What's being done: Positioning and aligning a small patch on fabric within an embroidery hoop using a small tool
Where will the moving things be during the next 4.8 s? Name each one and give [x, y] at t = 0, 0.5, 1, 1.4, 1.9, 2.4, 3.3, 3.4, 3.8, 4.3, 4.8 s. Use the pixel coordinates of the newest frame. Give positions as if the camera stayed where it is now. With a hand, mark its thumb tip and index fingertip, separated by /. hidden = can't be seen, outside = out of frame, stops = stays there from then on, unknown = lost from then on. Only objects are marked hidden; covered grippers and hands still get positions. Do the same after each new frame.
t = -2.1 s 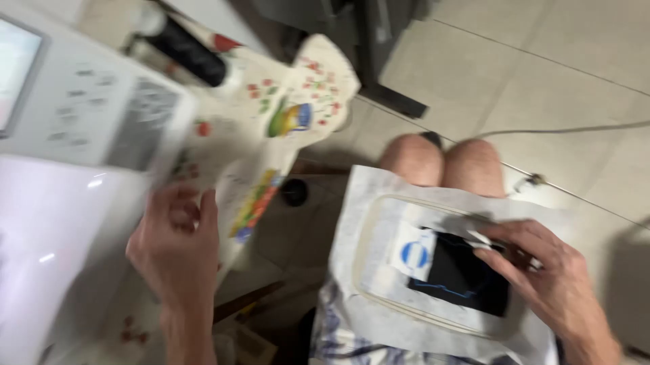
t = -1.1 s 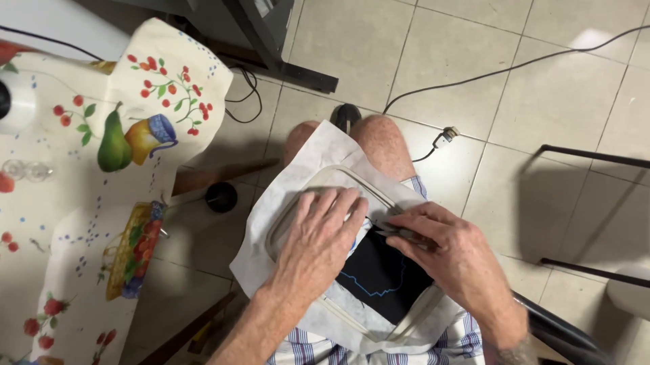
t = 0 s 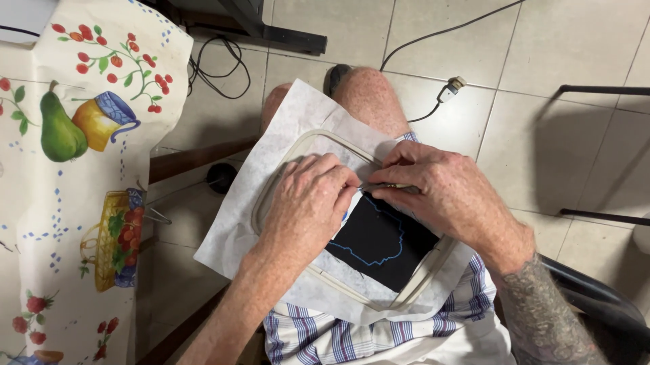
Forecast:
right hand: [375, 196]/[369, 179] [374, 194]/[368, 180] [378, 199]/[369, 180] [372, 197]/[360, 182] [371, 199]/[357, 183] [368, 194]/[362, 186] [373, 196]/[367, 186] [382, 207]/[370, 182] [373, 209]/[368, 185] [369, 207]/[362, 184] [365, 203]/[358, 185]

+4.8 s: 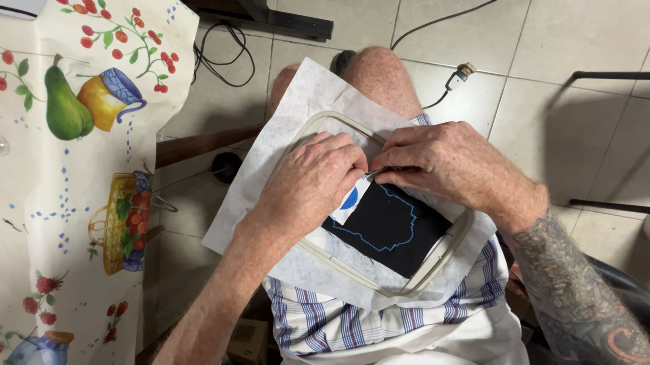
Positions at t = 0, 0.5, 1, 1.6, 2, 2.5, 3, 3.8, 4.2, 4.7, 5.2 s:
small metal thread snips: [394, 169] [401, 166] [400, 165] [397, 166] [398, 171] [395, 171] [401, 178] [376, 172] stops
left hand: [362, 169]/[355, 175] [361, 168]/[358, 173] [360, 168]/[359, 174] [359, 167]/[359, 170] [358, 165]/[356, 172] [356, 166]/[356, 173] [356, 167]/[355, 171] [337, 162]/[336, 172] stops
right hand: [380, 185]/[372, 167] [390, 187]/[380, 163] [384, 181]/[380, 164] [378, 181]/[374, 169] [383, 190]/[369, 164] [375, 184]/[367, 170] [384, 194]/[376, 166] [358, 187]/[352, 157] [355, 179]/[350, 161] [355, 175]/[350, 160] [365, 177]/[366, 149]

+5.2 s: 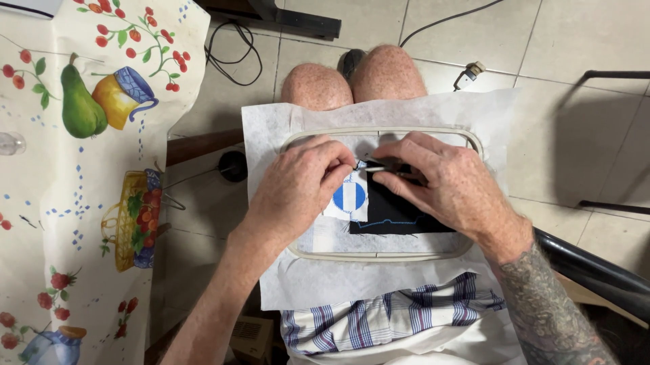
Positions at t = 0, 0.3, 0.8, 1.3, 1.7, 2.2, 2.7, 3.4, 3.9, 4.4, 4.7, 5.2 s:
left hand: [349, 164]/[348, 173] [350, 177]/[349, 173] [350, 171]/[350, 172] [351, 173]/[351, 171] [351, 172]/[351, 170] [352, 181]/[350, 172] [357, 176]/[356, 149] [355, 171]/[352, 171] [354, 168]/[347, 166] [353, 168]/[346, 167] [353, 169]/[344, 166] [351, 168]/[339, 169]
right hand: [377, 179]/[378, 151] [372, 184]/[374, 164] [370, 183]/[367, 164] [367, 174]/[362, 161] [368, 174]/[363, 164] [383, 190]/[375, 167] [382, 183]/[376, 160] [372, 180]/[363, 165] [371, 178]/[365, 167] [372, 182]/[367, 168] [369, 180]/[362, 164] [365, 182]/[359, 168]

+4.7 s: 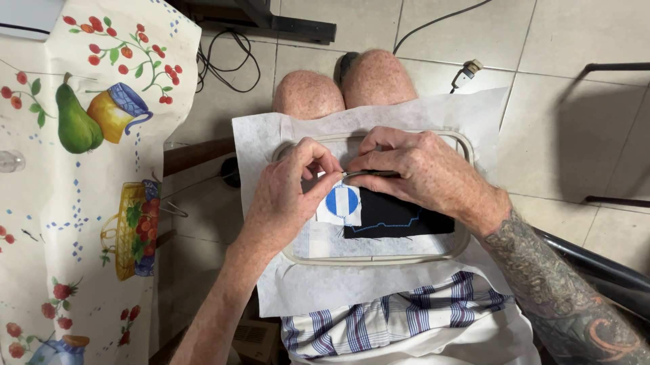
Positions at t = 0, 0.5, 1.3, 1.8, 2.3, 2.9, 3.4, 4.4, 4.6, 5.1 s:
embroidery hoop with white backing, black fabric and patch: [371, 198] [370, 198] [370, 199] [383, 191] [389, 204] [387, 201] stops
small metal thread snips: [372, 173] [369, 175] [374, 172] [424, 125] [480, 164] [452, 165] [434, 176] [408, 161] [408, 160] [451, 156]
left hand: [340, 174]/[332, 171] [338, 173]/[326, 175] [339, 182]/[338, 169] [356, 166]/[351, 161] [370, 194]/[378, 178] [377, 171]/[380, 163] [388, 178]/[388, 162] [378, 171]/[382, 173] [375, 175]/[381, 176] [373, 177]/[388, 167]
right hand: [356, 185]/[349, 169] [352, 186]/[347, 173] [357, 189]/[349, 166] [403, 150]/[402, 126] [445, 182]/[448, 155] [426, 180]/[421, 148] [421, 188]/[415, 167] [396, 168]/[403, 161] [397, 165]/[402, 160] [434, 172]/[426, 136]

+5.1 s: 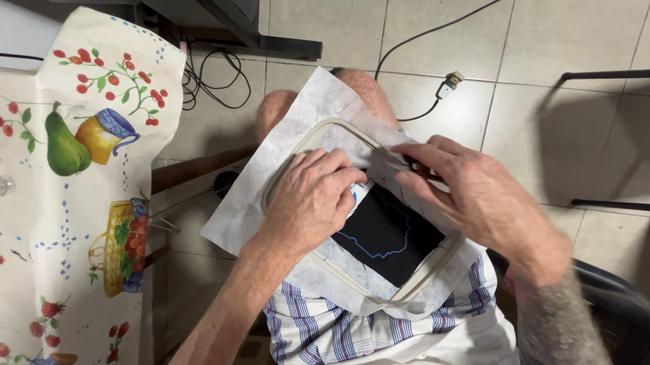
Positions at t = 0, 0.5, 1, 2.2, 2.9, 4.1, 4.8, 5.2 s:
small metal thread snips: [416, 167] [395, 181] [381, 177] [381, 174] [381, 174] [375, 177] [375, 176] [380, 187]
left hand: [348, 188]/[362, 179] [353, 177]/[357, 184] [351, 183]/[350, 182] [354, 186]/[352, 184] [354, 188]/[347, 193] [347, 189]/[344, 189] [348, 188]/[345, 187] [343, 189]/[339, 189]
right hand: [401, 182]/[395, 149] [385, 198]/[382, 175] [372, 189]/[370, 172] [366, 202]/[359, 181] [367, 198]/[360, 178] [362, 203]/[357, 187] [361, 205]/[357, 187] [370, 207]/[368, 190]

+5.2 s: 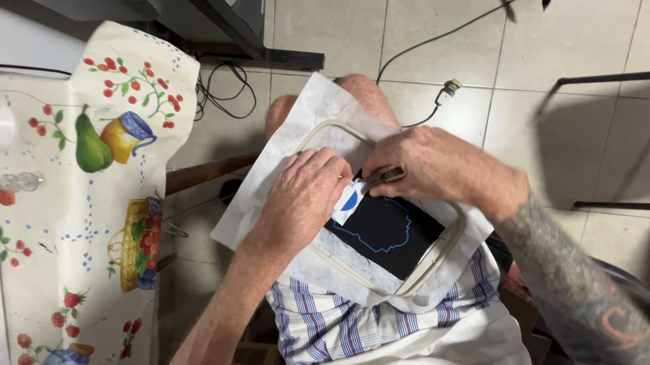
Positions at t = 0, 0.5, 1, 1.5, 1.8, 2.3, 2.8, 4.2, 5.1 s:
embroidery hoop with white backing, black fabric and patch: [366, 210] [350, 202] [350, 201] [349, 201] [349, 201] [348, 200] [346, 201] [340, 201] [345, 202]
small metal thread snips: [382, 177] [357, 181] [353, 180] [354, 180] [351, 179] [348, 179] [346, 179] [339, 175] [340, 173]
left hand: [347, 181]/[343, 182] [323, 173]/[322, 177] [320, 170]/[316, 175] [319, 169]/[315, 174] [320, 170]/[315, 175] [320, 171]/[314, 175] [317, 169]/[313, 173] [312, 170]/[317, 167] [316, 192]/[307, 185]
right hand: [373, 197]/[371, 181] [339, 188]/[335, 173] [337, 185]/[332, 172] [337, 188]/[332, 170] [332, 185]/[329, 170] [330, 185]/[326, 173] [327, 187]/[323, 172] [320, 186]/[316, 172] [327, 188]/[321, 168]

